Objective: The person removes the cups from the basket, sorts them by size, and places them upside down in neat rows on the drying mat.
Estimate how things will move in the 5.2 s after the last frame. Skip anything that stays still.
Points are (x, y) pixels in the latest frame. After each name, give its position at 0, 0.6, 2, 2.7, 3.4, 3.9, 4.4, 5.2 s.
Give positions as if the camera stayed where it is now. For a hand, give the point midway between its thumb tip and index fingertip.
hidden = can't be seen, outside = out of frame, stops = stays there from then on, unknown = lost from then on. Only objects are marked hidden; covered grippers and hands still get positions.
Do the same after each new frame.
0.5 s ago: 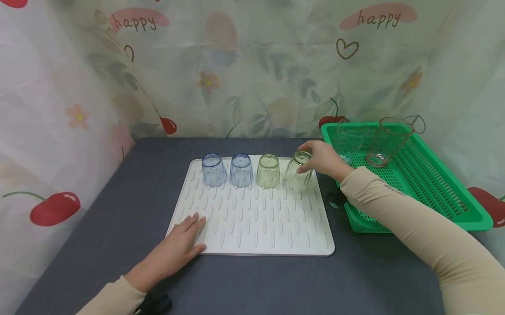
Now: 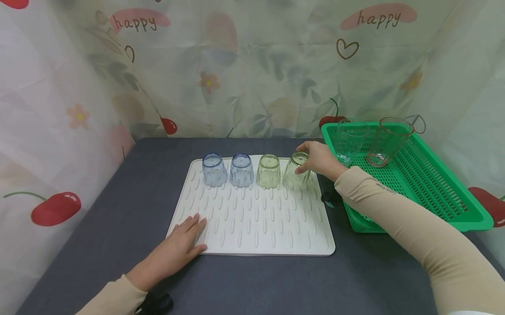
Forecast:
right hand: (294, 160) (293, 163) (290, 164) (290, 164) (289, 164) (289, 159) (300, 139) (349, 111)

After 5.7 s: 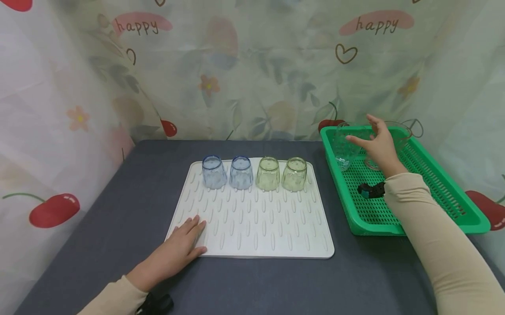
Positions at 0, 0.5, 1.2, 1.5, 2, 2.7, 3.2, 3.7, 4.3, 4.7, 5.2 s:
tall clear cup: (348, 147) (348, 147) (349, 148) (349, 147) (351, 154) (357, 155) (364, 148) (366, 138) (330, 148) (297, 173) (277, 203)
right hand: (354, 125) (350, 130) (348, 133) (348, 134) (348, 139) (358, 137) (366, 130) (370, 116) (330, 133) (298, 163) (276, 198)

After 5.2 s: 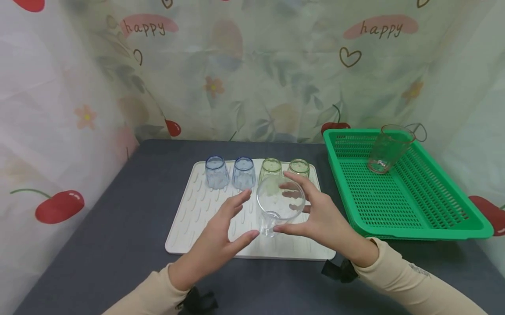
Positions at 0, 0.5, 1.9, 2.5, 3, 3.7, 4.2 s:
tall clear cup: (278, 204) (268, 221) (259, 214) (258, 211) (256, 214) (274, 219) (268, 211)
left hand: (254, 210) (260, 214) (253, 204) (248, 202) (211, 181) (210, 209) (209, 221)
right hand: (278, 198) (266, 215) (259, 221) (262, 226) (277, 212) (275, 201) (268, 193)

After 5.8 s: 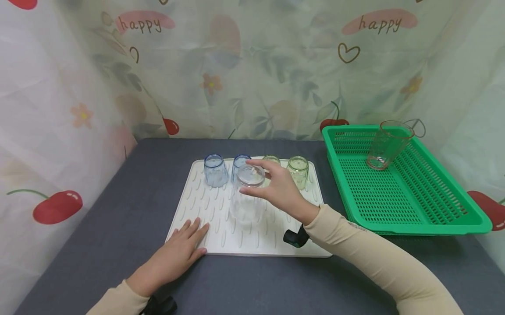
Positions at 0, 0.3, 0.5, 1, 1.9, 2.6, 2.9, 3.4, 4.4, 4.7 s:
tall clear cup: (249, 196) (244, 197) (242, 199) (238, 202) stops
right hand: (244, 175) (239, 178) (237, 181) (231, 184) (231, 185) (231, 185) (231, 185) (235, 182) (290, 165) (329, 141)

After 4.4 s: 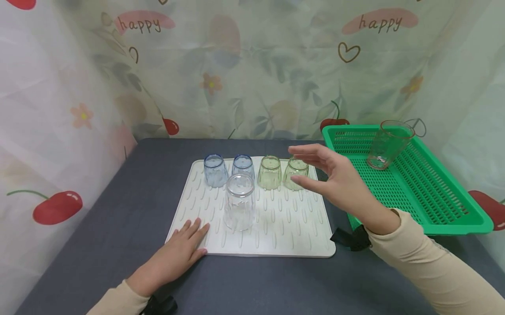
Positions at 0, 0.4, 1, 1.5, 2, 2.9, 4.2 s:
right hand: (290, 165) (329, 141) (376, 106) (400, 106) (401, 122) (394, 132) (386, 135)

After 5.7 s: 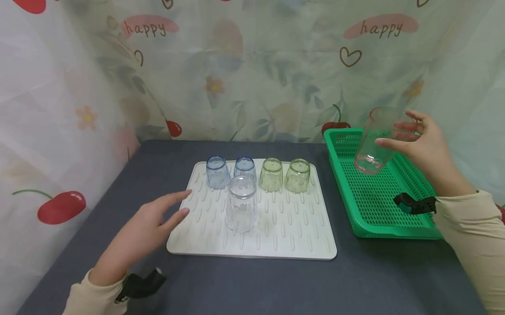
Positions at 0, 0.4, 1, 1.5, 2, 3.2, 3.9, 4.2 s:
tall pink cup: (380, 141) (364, 135) (314, 169) (283, 205) (274, 225) (259, 216) (268, 206) (282, 216)
left hand: (194, 200) (187, 177) (219, 186) (250, 207) (264, 218) (254, 206) (238, 200) (245, 216)
right hand: (386, 125) (372, 125) (317, 160) (284, 197) (275, 217) (266, 236) (300, 210) (317, 196)

